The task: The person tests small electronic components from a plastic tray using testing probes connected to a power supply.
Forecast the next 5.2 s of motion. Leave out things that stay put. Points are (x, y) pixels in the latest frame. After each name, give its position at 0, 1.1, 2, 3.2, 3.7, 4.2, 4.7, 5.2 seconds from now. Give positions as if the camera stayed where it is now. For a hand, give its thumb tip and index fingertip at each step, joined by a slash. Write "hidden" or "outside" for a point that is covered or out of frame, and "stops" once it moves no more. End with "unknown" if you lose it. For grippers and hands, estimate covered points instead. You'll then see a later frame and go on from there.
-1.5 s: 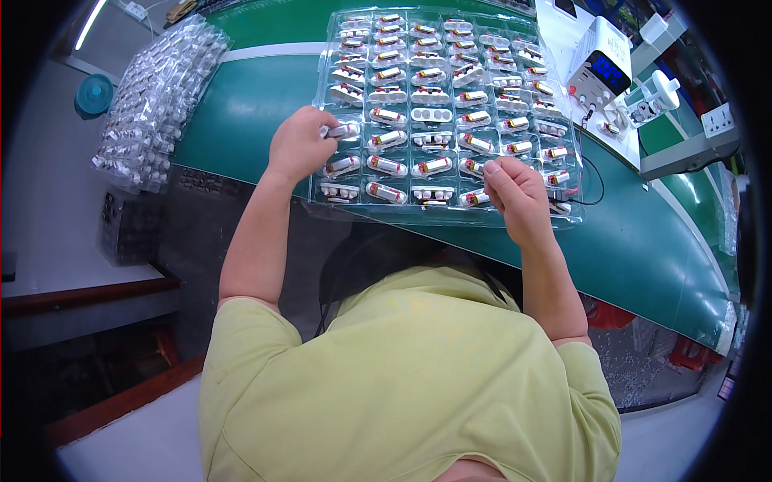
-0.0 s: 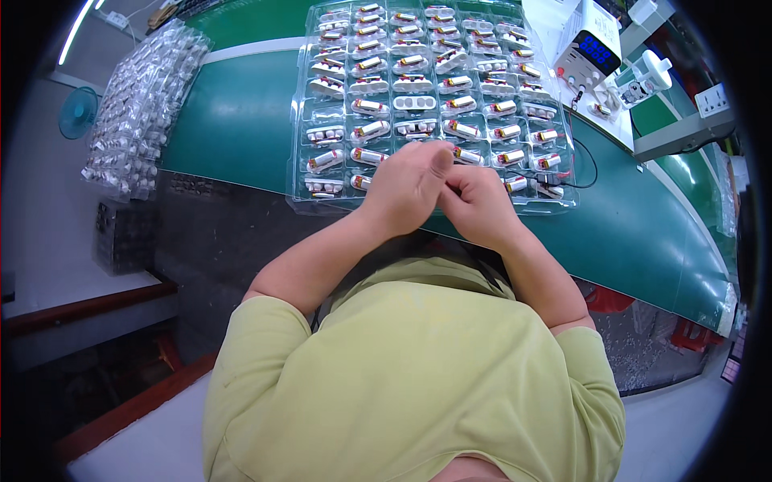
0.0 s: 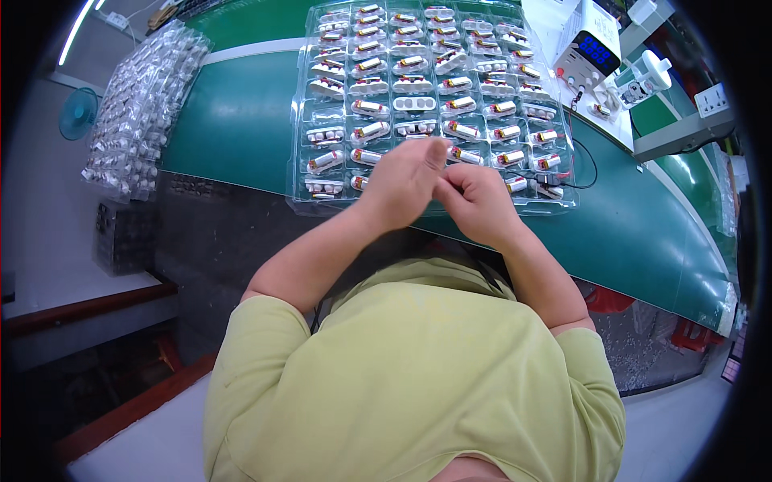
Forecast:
black test probe cable: (456, 188) (475, 151) (443, 176) (434, 153) (433, 163) (477, 153) (480, 147) (476, 157)
white battery module: hidden (457, 143) (426, 174) (329, 112) stops
white battery module: (327, 87) (328, 104) (411, 178) (413, 161) (422, 168) (457, 139) (462, 140) (456, 151)
white battery module: (329, 69) (329, 69) (329, 69) (329, 69) (329, 69) (332, 64) (334, 60) (426, 148)
left hand: (440, 140)/(434, 135) (309, 94)/(328, 89) (427, 187)/(440, 158) (412, 113)/(434, 133) (409, 107)/(437, 149) (351, 59)/(344, 63) (328, 70)/(324, 63) (434, 163)/(443, 118)
right hand: (435, 184)/(438, 191) (469, 156)/(476, 143) (440, 180)/(445, 187) (437, 159)/(440, 170) (430, 166)/(439, 178) (461, 154)/(467, 157) (476, 150)/(485, 144) (466, 151)/(469, 160)

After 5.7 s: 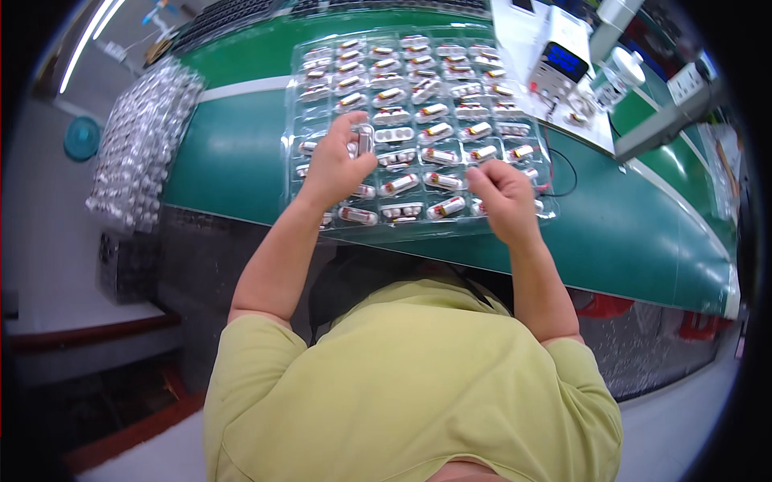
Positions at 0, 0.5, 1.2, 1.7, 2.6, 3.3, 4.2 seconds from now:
black test probe cable: (476, 172) (438, 182) (416, 178) (438, 178) (450, 177) (439, 184) (462, 174)
white battery module: (364, 141) (340, 136) (311, 130) stops
white battery module: (353, 149) (331, 152) (402, 177) (418, 171) (430, 162) (416, 179) (307, 102)
white battery module: (311, 97) (311, 97) (311, 97) (311, 97) (309, 86) (400, 183) hidden
left hand: (367, 151)/(368, 126) (331, 111)/(347, 114) (387, 130)/(426, 141) (420, 130)/(426, 131) (313, 94)/(298, 92) (412, 196)/(415, 145) (304, 108)/(300, 101)
right hand: (465, 174)/(467, 188) (430, 184)/(436, 197) (411, 185)/(417, 194) (427, 181)/(430, 186) (440, 178)/(443, 176) (431, 179)/(434, 188) (450, 175)/(454, 193)

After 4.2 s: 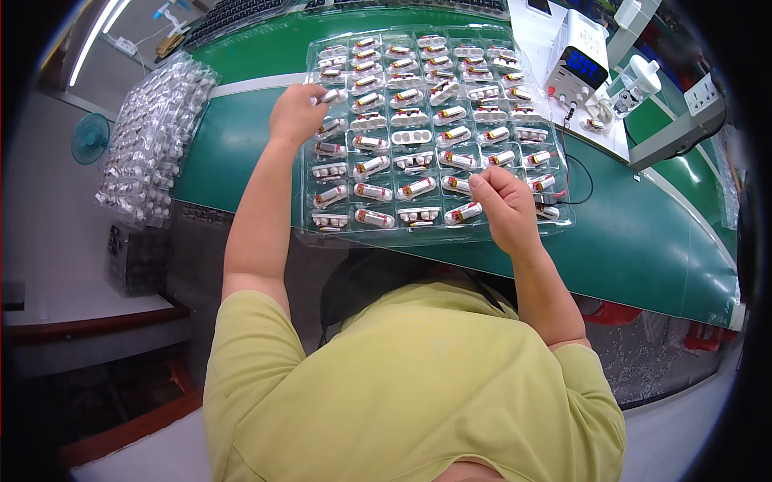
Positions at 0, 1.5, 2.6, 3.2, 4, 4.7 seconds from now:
black test probe cable: (484, 178) hidden (468, 186) (475, 186) (462, 178) (456, 179)
white battery module: (332, 72) (332, 72) (333, 71) (330, 66) (442, 181) (436, 180)
left hand: (324, 103)/(321, 95) (458, 145)/(462, 152) (318, 69)/(320, 62) (322, 68)/(322, 59) (449, 195)/(467, 157) (441, 195)/(458, 165)
right hand: (472, 179)/(475, 197) (443, 189)/(444, 201) (475, 196)/(469, 184) (481, 192)/(473, 182) (457, 179)/(458, 182) (452, 189)/(458, 194)

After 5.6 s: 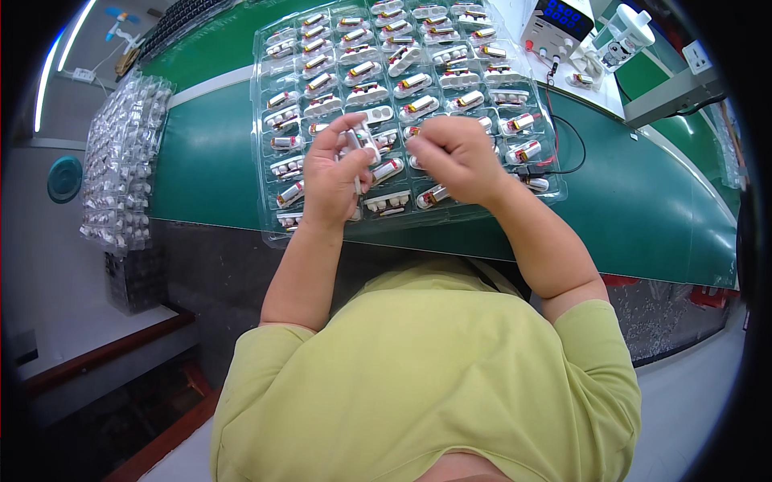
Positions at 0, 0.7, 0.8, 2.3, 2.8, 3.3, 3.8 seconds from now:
black test probe cable: (414, 140) (410, 150) (410, 150) (418, 152) (412, 157) (411, 158) (414, 163)
white battery module: (365, 142) (378, 147) (378, 148) (382, 152) (383, 155) (383, 153) (391, 161)
white battery module: (347, 151) (361, 164) (361, 164) (365, 166) (365, 168) (365, 167) (372, 170)
left hand: (379, 156)/(370, 118) (389, 165)/(377, 124) (389, 166)/(378, 124) (393, 168)/(381, 127) (394, 172)/(383, 130) (395, 171)/(384, 125) (404, 183)/(392, 134)
right hand: (409, 149)/(424, 154) (402, 155)/(411, 161) (401, 155)/(411, 161) (410, 153)/(421, 159) (406, 160)/(420, 166) (404, 163)/(419, 170) (409, 169)/(424, 175)

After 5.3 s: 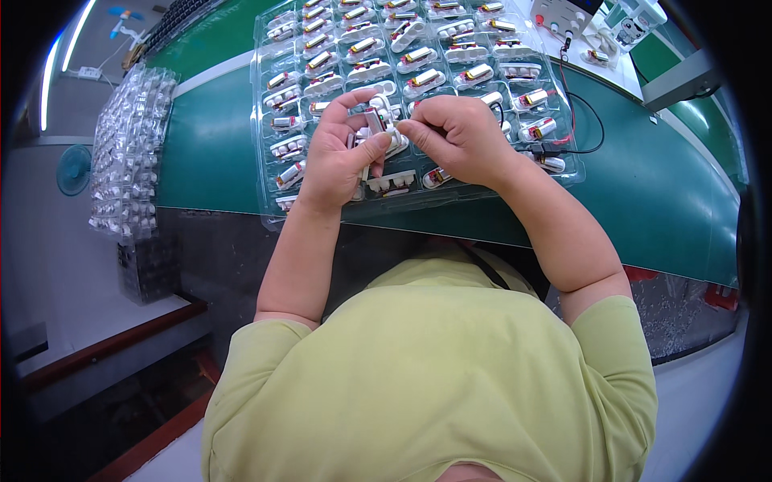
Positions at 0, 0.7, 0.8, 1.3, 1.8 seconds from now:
black test probe cable: (411, 123) (412, 124) (411, 125) (411, 133) (401, 138)
white battery module: (375, 123) (381, 123) (382, 125) (390, 130) (378, 137)
left hand: (388, 135)/(375, 91) (391, 140)/(382, 94) (392, 140)/(382, 95) (407, 150)/(395, 100) (391, 152)/(379, 110)
right hand: (406, 126)/(422, 132) (405, 129)/(422, 138) (405, 130)/(422, 139) (407, 139)/(426, 145) (401, 143)/(417, 146)

